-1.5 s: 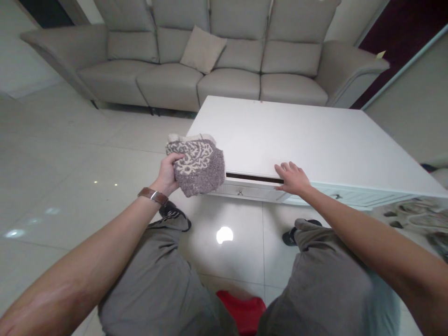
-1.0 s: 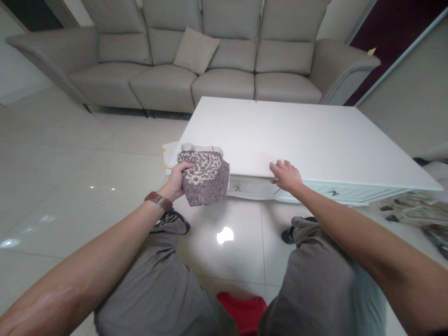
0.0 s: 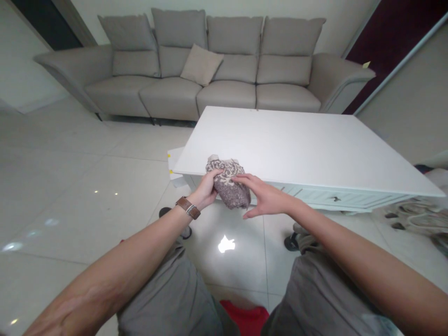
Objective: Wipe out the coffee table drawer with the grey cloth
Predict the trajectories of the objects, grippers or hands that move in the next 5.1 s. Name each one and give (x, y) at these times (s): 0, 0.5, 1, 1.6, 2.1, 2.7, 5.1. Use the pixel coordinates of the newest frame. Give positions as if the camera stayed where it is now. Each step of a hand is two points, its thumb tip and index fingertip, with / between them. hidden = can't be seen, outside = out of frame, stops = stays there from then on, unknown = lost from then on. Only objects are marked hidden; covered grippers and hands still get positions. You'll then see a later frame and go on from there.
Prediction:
grey patterned cloth: (230, 183) (250, 181) (254, 182) (254, 182) (239, 187) (225, 195) (205, 186)
left hand: (226, 171)/(227, 170) (232, 174)/(231, 171) (250, 196)/(249, 168) (242, 188)/(244, 173) (221, 161)/(220, 160) (207, 159)/(206, 162) (191, 150)/(198, 152)
right hand: (242, 212)/(231, 179) (256, 176)/(253, 167) (258, 173)/(257, 168) (259, 174)/(258, 169) (254, 193)/(250, 188) (254, 204)/(245, 199) (235, 205)/(230, 198)

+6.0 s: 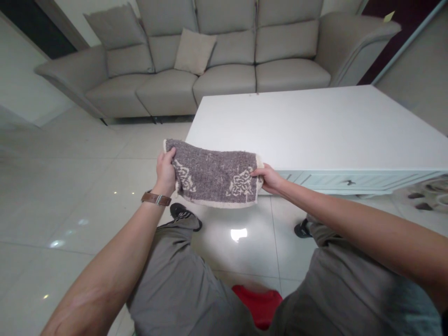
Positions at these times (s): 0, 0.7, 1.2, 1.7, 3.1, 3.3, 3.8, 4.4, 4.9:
grey patterned cloth: (214, 175) (237, 172) (232, 179) (232, 182) (241, 185) (242, 186) (240, 188) (262, 154) (302, 145)
left hand: (176, 145)/(180, 146) (216, 157)/(217, 155) (231, 165)/(231, 162) (232, 171)/(231, 162) (239, 171)/(234, 161) (241, 177)/(235, 162) (230, 159)/(230, 163) (224, 169)/(221, 168) (235, 193)/(236, 188)
right hand: (251, 176)/(245, 166) (254, 165)/(251, 160) (240, 188)/(232, 182) (241, 190)/(233, 183) (247, 166)/(248, 160) (248, 169)/(254, 164) (245, 170)/(247, 165) (268, 148)/(270, 138) (297, 160)/(294, 146)

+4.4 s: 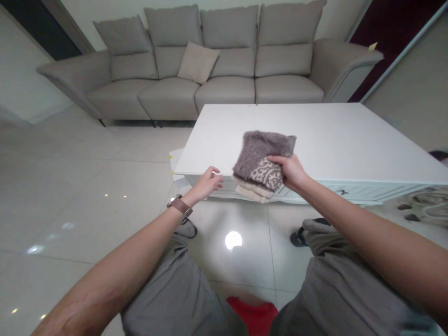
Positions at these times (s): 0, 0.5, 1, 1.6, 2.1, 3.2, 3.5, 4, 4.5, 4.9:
grey patterned cloth: (262, 163) (299, 155) stops
white-fronted wooden drawer: (231, 188) (231, 188) (243, 184) (245, 187) (248, 191) (241, 197) (241, 200) stops
left hand: (225, 176)/(221, 175) (233, 199)/(234, 195) (244, 200)/(246, 190) (242, 211)/(246, 196) (254, 206)/(259, 199) (224, 210)/(228, 208) (228, 217)/(231, 215) (227, 212)/(229, 214) (228, 213)/(229, 214) (228, 216)/(229, 216)
right hand: (268, 157)/(269, 148) (294, 170)/(292, 156) (291, 177)/(290, 159) (296, 182)/(288, 167) (277, 198)/(272, 195) (273, 212)/(270, 206) (275, 221)/(272, 214) (277, 219)/(271, 214) (274, 221)/(268, 217) (275, 223)/(269, 219)

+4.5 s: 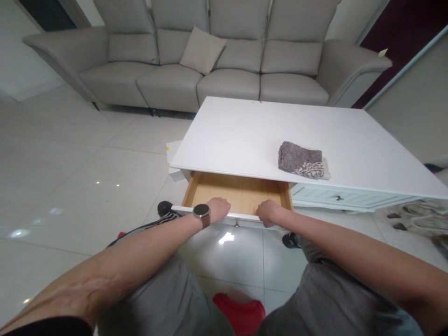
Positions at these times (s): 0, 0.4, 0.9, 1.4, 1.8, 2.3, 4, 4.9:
grey patterned cloth: (302, 160) (302, 160) (302, 160) (302, 160) (300, 157) (292, 159) (258, 168) (257, 170)
white-fronted wooden drawer: (237, 200) (236, 200) (236, 209) stops
left hand: (223, 212)/(224, 212) (222, 214)/(223, 214) (222, 240)/(223, 233) (223, 246)/(224, 237) (225, 246)/(226, 238) (229, 243)/(230, 239) (189, 208)/(190, 195) (194, 196)/(192, 188)
right hand: (269, 222)/(263, 218) (269, 224)/(263, 220) (269, 247)/(264, 243) (265, 255)/(263, 247) (288, 171)/(286, 153) (282, 168)/(276, 154) (260, 185)/(247, 168) (254, 185)/(246, 169)

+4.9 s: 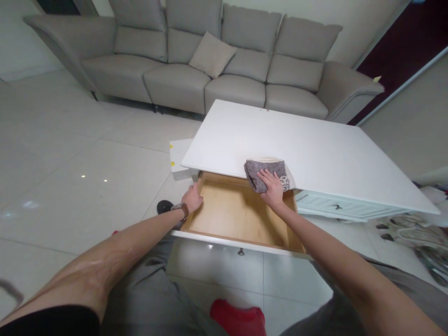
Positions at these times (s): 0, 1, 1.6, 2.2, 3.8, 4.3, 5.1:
grey patterned cloth: (267, 175) (252, 188) (262, 199) (262, 198) (261, 193) (216, 181) (275, 191)
right hand: (263, 189)/(257, 174) (250, 208)/(239, 194) (263, 209)/(258, 198) (254, 196)/(257, 192) (251, 185)/(253, 181) (211, 185)/(210, 174) (270, 196)/(274, 185)

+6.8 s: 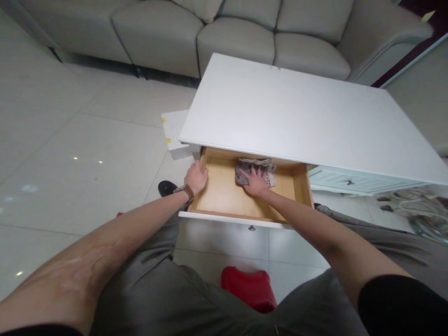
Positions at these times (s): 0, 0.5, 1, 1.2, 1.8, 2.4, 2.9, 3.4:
grey patterned cloth: (254, 173) (227, 175) (278, 184) (278, 194) (240, 172) (233, 171) (279, 181) (265, 189)
right hand: (242, 185)/(242, 169) (227, 194)/(213, 182) (281, 198)/(270, 186) (282, 210)/(269, 197) (229, 184)/(224, 169) (227, 182)/(219, 168) (273, 190)/(269, 175) (264, 207)/(251, 192)

